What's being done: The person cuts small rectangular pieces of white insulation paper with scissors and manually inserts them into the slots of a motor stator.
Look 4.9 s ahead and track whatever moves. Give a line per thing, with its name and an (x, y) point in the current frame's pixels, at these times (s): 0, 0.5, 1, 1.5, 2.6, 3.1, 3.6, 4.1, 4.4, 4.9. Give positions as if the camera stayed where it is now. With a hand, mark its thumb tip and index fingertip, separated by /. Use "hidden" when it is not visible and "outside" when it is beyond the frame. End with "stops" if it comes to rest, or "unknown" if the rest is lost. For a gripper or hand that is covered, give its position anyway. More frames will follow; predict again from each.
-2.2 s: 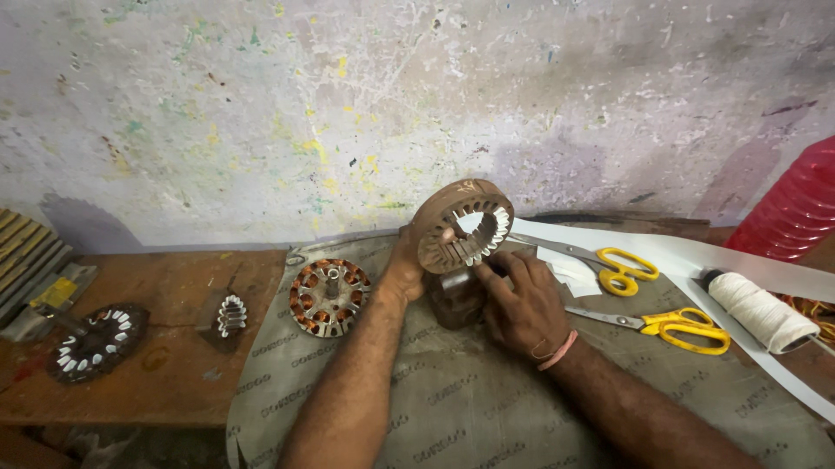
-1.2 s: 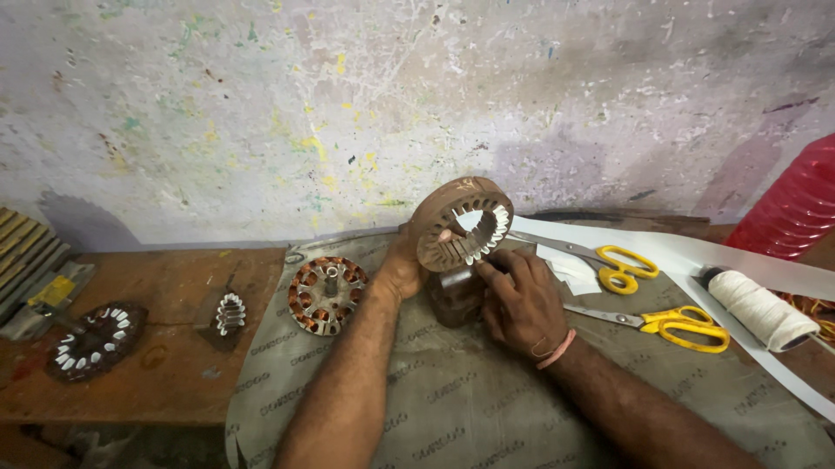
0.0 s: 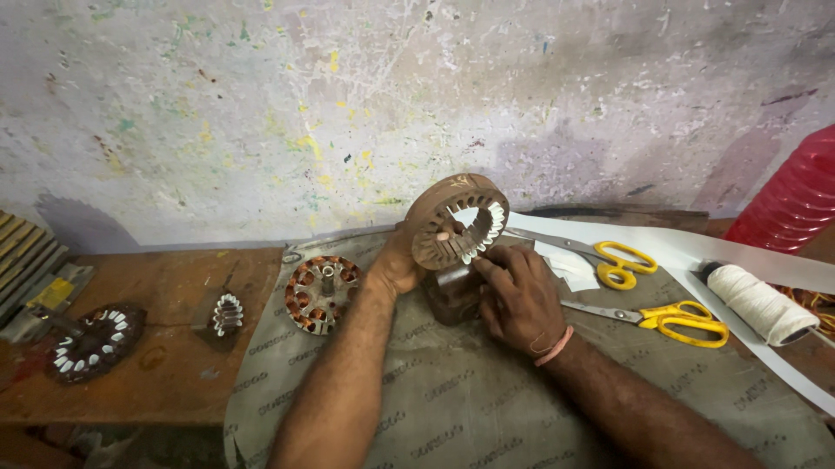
small white insulation paper piece: hidden hidden hidden hidden hidden hidden hidden hidden (528, 284) (586, 261)
left hand: (441, 231)/(463, 197) (433, 220)/(455, 215) (443, 223)/(456, 214) (435, 215)/(455, 209) (431, 225)/(446, 222) (432, 239)/(450, 225) (418, 243)/(455, 195) (416, 230)/(444, 211) (392, 203)/(408, 196) (584, 257)/(565, 226)
right hand: (486, 292)/(476, 259) (485, 292)/(475, 258) (484, 289)/(476, 257) (486, 289)/(478, 259) (485, 291)/(477, 260) (483, 289)/(476, 261) (463, 277)/(472, 269) (452, 260)/(467, 253) (546, 294)/(541, 295) (604, 270)/(603, 276)

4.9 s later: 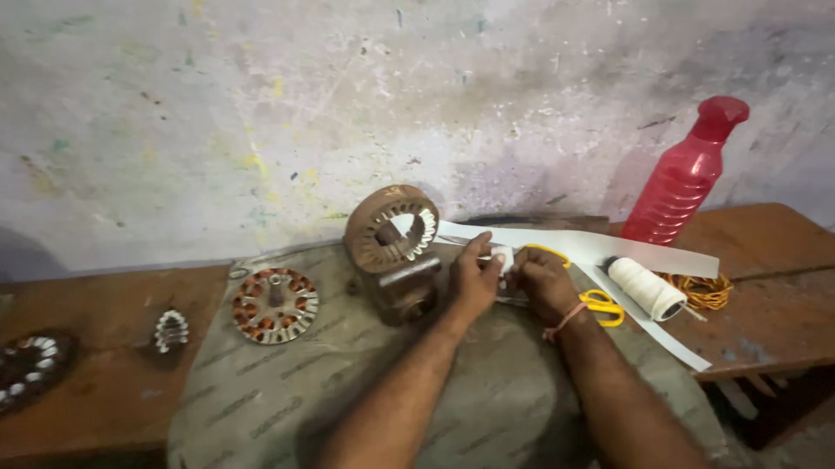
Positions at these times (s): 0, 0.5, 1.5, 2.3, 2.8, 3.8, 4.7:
small white insulation paper piece: (502, 259) (489, 264) (487, 270) (473, 272) (473, 271) (485, 181) (485, 182)
left hand: (500, 256)/(484, 230) (485, 264)/(484, 256) (467, 256)/(489, 264) (486, 275)/(482, 268) (485, 273)/(484, 269) (497, 187)/(493, 176) (496, 187)/(493, 178)
right hand: (518, 266)/(517, 271) (501, 264)/(499, 256) (501, 264)/(500, 265) (525, 266)/(528, 254) (530, 275)/(535, 255) (537, 305)/(517, 257) (532, 305)/(515, 259)

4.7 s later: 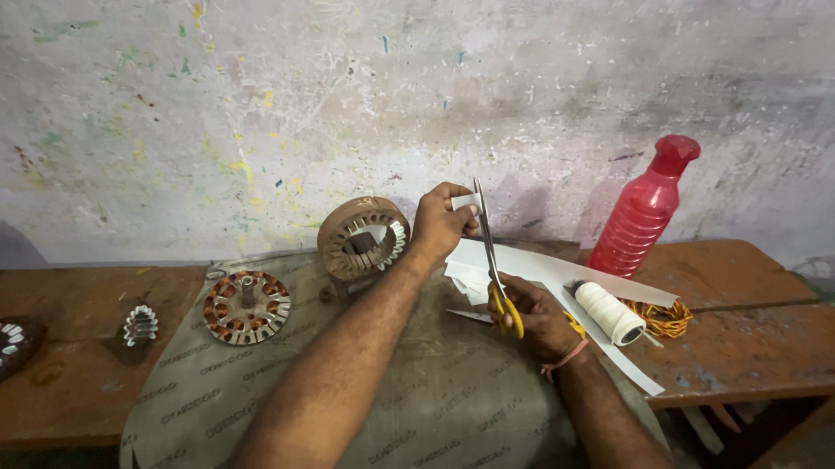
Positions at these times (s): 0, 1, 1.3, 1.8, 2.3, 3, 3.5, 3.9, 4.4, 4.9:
yellow-handled scissors: (493, 267) (491, 264) (520, 251) (495, 280) (487, 275) (495, 279) stops
small white insulation paper piece: (466, 201) (465, 202) (463, 246) (451, 307) (448, 311) (462, 311) stops
left hand: (476, 206)/(473, 197) (474, 208)/(472, 198) (466, 249)/(455, 255) (451, 307)/(444, 308) (440, 310)/(441, 302) (449, 301)/(454, 286) (446, 308)/(457, 299) (446, 310)/(456, 302) (449, 309)/(459, 302) (446, 311)/(454, 306)
right hand: (502, 321)/(490, 277) (499, 318)/(491, 280) (515, 288)/(527, 262) (505, 293)/(514, 292) (489, 303)/(490, 294) (468, 306)/(464, 305) (465, 308)/(465, 306) (469, 306)/(466, 308) stops

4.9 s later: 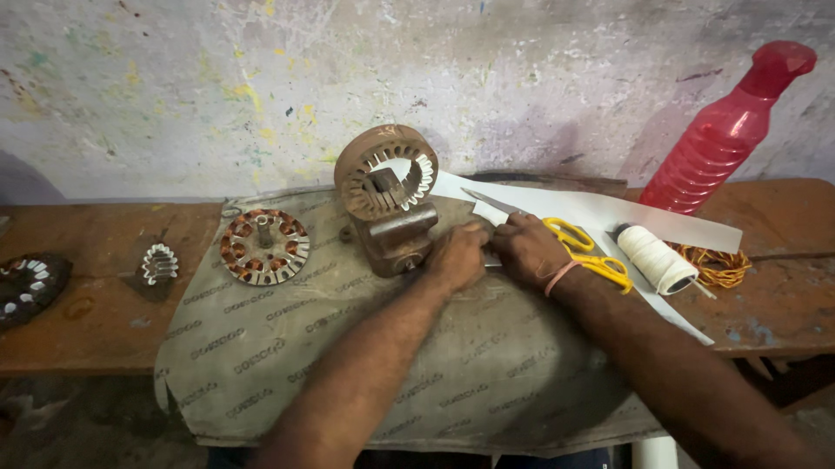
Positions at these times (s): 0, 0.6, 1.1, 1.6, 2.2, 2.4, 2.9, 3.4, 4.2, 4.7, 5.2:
yellow-handled scissors: (569, 262) (569, 262) (569, 262) (569, 262) (569, 262) (569, 262) (573, 257) (574, 261) (592, 272) (587, 276) (577, 269)
left hand: (473, 252)/(481, 247) (474, 256)/(487, 247) (481, 253)/(496, 245) (480, 253)/(488, 248) (478, 260)/(489, 244) (477, 260)/(487, 249) (483, 258)/(482, 251) (492, 270)/(482, 254) (498, 273)/(487, 261) stops
right hand: (502, 253)/(497, 251) (505, 263)/(502, 254) (504, 255)/(501, 252) (501, 256)/(500, 251) (505, 257)/(499, 256) (504, 255)/(499, 255) (545, 248)/(540, 239) (534, 252)/(531, 238) (531, 244)/(540, 239) (515, 261)/(531, 252) (506, 252)/(513, 246)

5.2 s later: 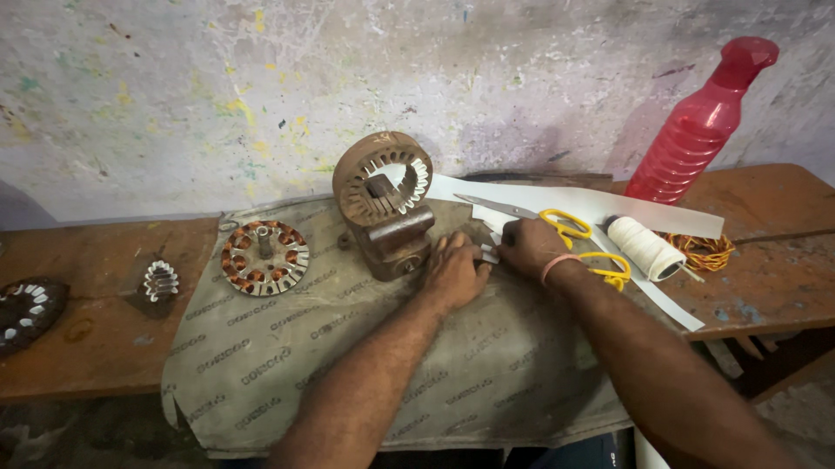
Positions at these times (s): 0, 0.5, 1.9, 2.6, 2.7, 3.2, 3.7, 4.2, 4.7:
yellow-handled scissors: (569, 261) (564, 267) (561, 254) (562, 241) (560, 242) (572, 251) (563, 241) (562, 253) (565, 242)
left hand: (487, 268)/(480, 257) (488, 267)/(480, 253) (469, 266)/(474, 227) (475, 269)/(470, 223) (474, 270)/(478, 231) (477, 272)/(476, 239) (475, 270)/(475, 225) (474, 269)/(479, 234) (473, 268)/(474, 227)
right hand: (499, 248)/(506, 242) (497, 250)/(505, 245) (500, 258)/(489, 246) (501, 262)/(489, 249) (499, 268)/(486, 253) (518, 260)/(501, 249) (514, 272)/(495, 254) (510, 256)/(494, 245) (506, 266)/(495, 256)

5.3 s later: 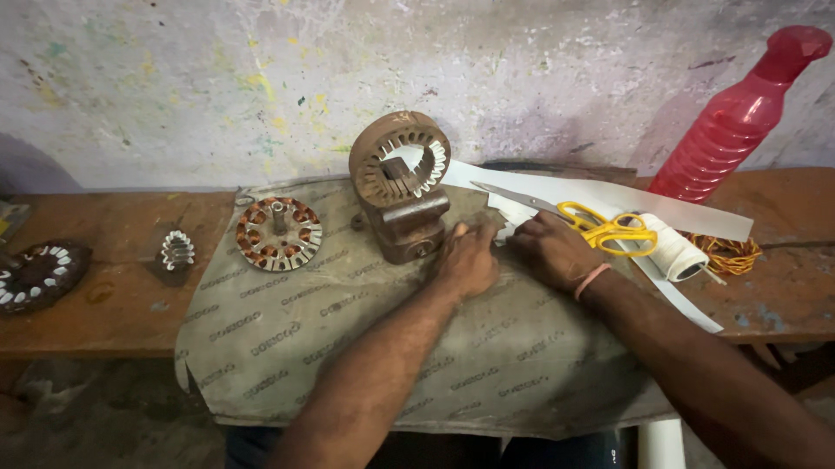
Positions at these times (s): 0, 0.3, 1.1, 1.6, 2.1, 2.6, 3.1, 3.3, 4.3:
yellow-handled scissors: (584, 236) (579, 234) (586, 241) (591, 244) (583, 243) (586, 249) (592, 256) stops
left hand: (486, 258)/(496, 226) (488, 262)/(499, 220) (488, 260)/(498, 223) (485, 260)/(497, 230) (484, 262)/(496, 227) (482, 259)/(492, 229) (484, 257)/(492, 217) (484, 253)/(488, 212) (482, 233)/(478, 230)
right hand: (524, 258)/(508, 245) (521, 258)/(508, 239) (526, 262)/(515, 251) (533, 269)/(515, 253) (526, 261)/(508, 245) (531, 266)/(510, 251) (518, 235)/(504, 220) (517, 240)/(504, 230) (502, 252)/(483, 225)

